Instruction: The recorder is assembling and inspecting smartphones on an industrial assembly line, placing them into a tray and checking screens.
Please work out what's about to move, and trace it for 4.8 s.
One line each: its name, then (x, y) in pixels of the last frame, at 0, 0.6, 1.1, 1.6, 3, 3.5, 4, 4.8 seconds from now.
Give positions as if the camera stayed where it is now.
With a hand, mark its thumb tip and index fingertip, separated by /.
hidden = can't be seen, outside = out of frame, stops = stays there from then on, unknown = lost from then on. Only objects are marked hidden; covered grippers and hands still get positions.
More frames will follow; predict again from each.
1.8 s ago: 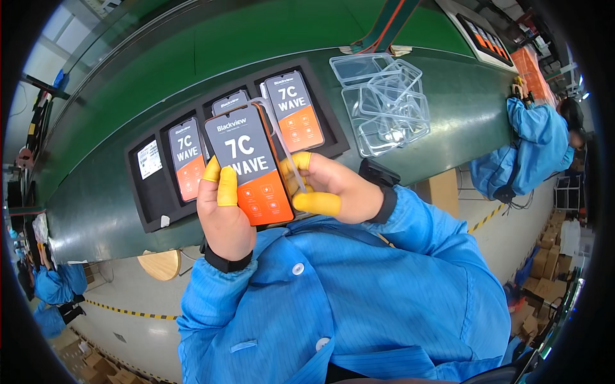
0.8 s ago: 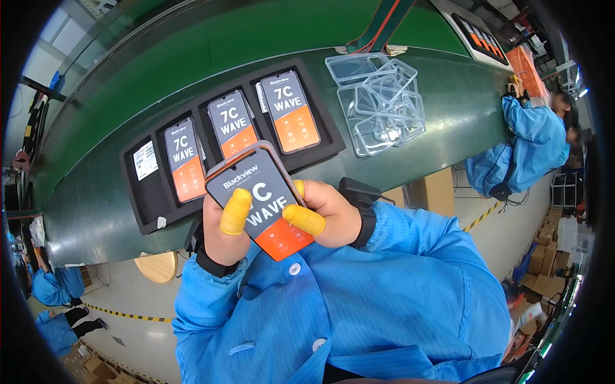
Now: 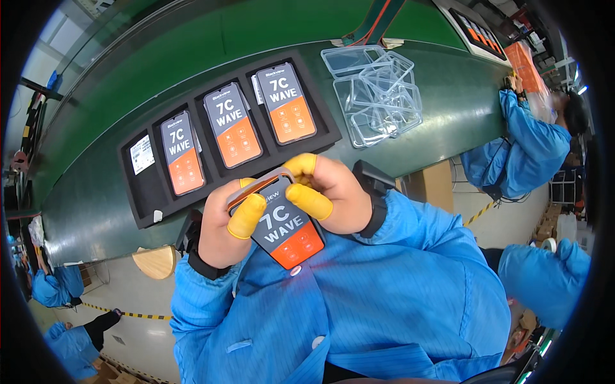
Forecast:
smartphone with grey and orange screen film: (278, 221) (278, 224) (277, 223) (279, 223) (280, 228) (279, 226) (262, 211) (259, 209)
clear phone case: (276, 216) (277, 219) (276, 218) (278, 219) (278, 224) (278, 223) (261, 209) (259, 209)
left hand: (263, 199)/(263, 187) (267, 209)/(270, 196) (264, 209)/(258, 203) (262, 210)/(260, 202) (276, 234)/(258, 225) (268, 220)/(258, 213) (248, 209)/(256, 199) (264, 223)/(272, 208)
right hand: (286, 194)/(279, 181) (279, 195)/(275, 186) (281, 194)/(273, 187) (282, 193)/(276, 190) (293, 199)/(279, 195) (297, 193)/(279, 189) (275, 208)/(261, 202) (279, 209)/(277, 204)

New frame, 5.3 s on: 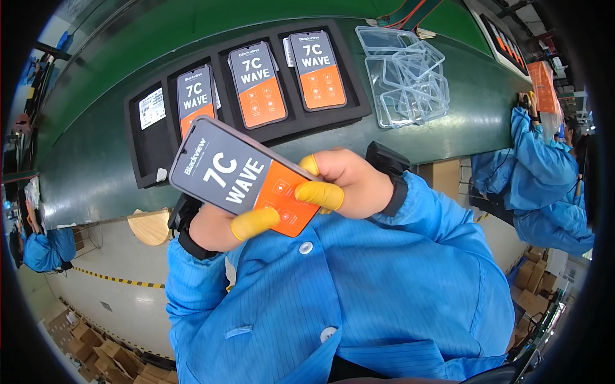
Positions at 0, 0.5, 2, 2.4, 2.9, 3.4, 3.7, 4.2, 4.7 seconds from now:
smartphone with grey and orange screen film: (245, 178) (243, 160) (248, 138) (253, 139) (266, 128) (247, 148) (156, 153) (150, 129) (155, 127)
clear phone case: (245, 178) (243, 160) (248, 138) (253, 139) (266, 128) (247, 148) (156, 153) (150, 129) (155, 127)
left hand: (268, 206)/(275, 180) (278, 208)/(287, 187) (303, 213)/(314, 199) (297, 206)/(304, 217) (284, 188)/(298, 181) (238, 178)/(247, 162) (151, 173)/(159, 162) (143, 140)/(150, 142) (147, 143)/(137, 132)
right hand: (298, 193)/(295, 196) (299, 176)/(294, 182) (307, 165)/(294, 171) (306, 173)/(297, 174) (314, 155)/(299, 165) (288, 174)/(284, 183) (298, 172)/(292, 167) (305, 168)/(299, 162) (304, 170)/(299, 161)

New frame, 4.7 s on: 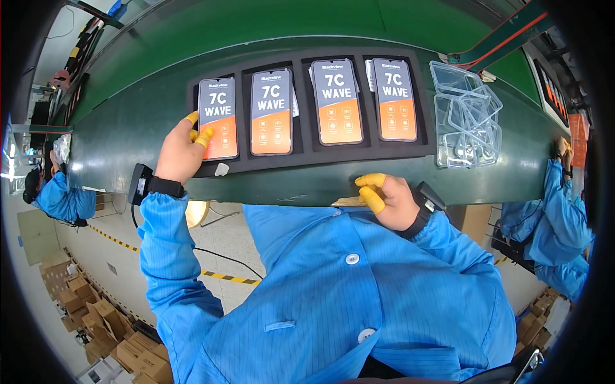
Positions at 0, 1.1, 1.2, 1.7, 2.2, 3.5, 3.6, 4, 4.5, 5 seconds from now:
left hand: (207, 133)/(196, 118) (183, 146)/(176, 135) (183, 148)/(177, 137) (192, 148)/(187, 137) (192, 148)/(186, 138) (185, 154)/(184, 140) (185, 155)/(183, 140) (181, 151)/(181, 141) (184, 151)/(185, 142) (198, 151)/(193, 143)
right hand: (363, 192)/(360, 183) (368, 193)/(362, 185) (383, 191)/(378, 181) (423, 122)/(432, 106) (410, 126)/(420, 108) (430, 109)/(432, 101) (428, 106)/(430, 96) (421, 79)/(426, 70) (435, 90)/(435, 82) (423, 87)/(418, 77)

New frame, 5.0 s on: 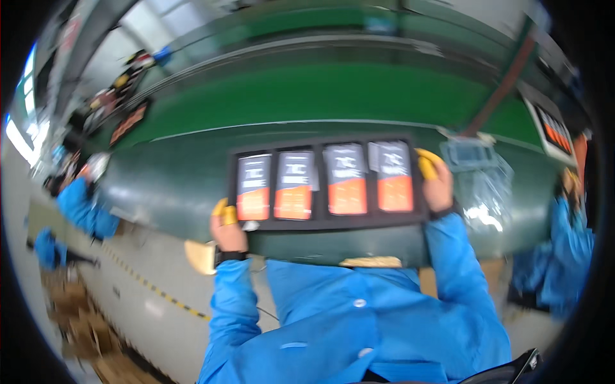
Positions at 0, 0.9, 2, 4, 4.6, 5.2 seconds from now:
right hand: (421, 161)/(417, 153) (422, 145)/(417, 137) (418, 144)/(413, 137) unknown

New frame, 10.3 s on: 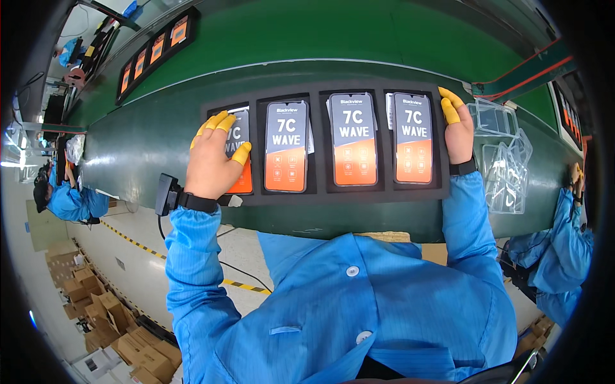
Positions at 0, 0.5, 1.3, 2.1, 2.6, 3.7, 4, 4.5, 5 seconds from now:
black tray of orange-backed phones: (155, 53) (155, 53) (155, 53) (155, 53) (174, 38) (211, 22) (224, 17) (262, 15) (350, 31)
left hand: (239, 146)/(229, 119) (239, 145)/(226, 116) (210, 157)/(204, 146) (202, 147)/(207, 142) (163, 67)/(167, 67) (188, 55)/(182, 49) (203, 50)/(200, 40) (258, 43)/(254, 31) (310, 55)/(316, 43)
right hand: (445, 102)/(439, 91) (444, 102)/(438, 91) (441, 102)/(436, 90) (464, 135)/(458, 125) (442, 208)/(447, 195) (431, 202)/(436, 196) (428, 200)/(433, 195) stops

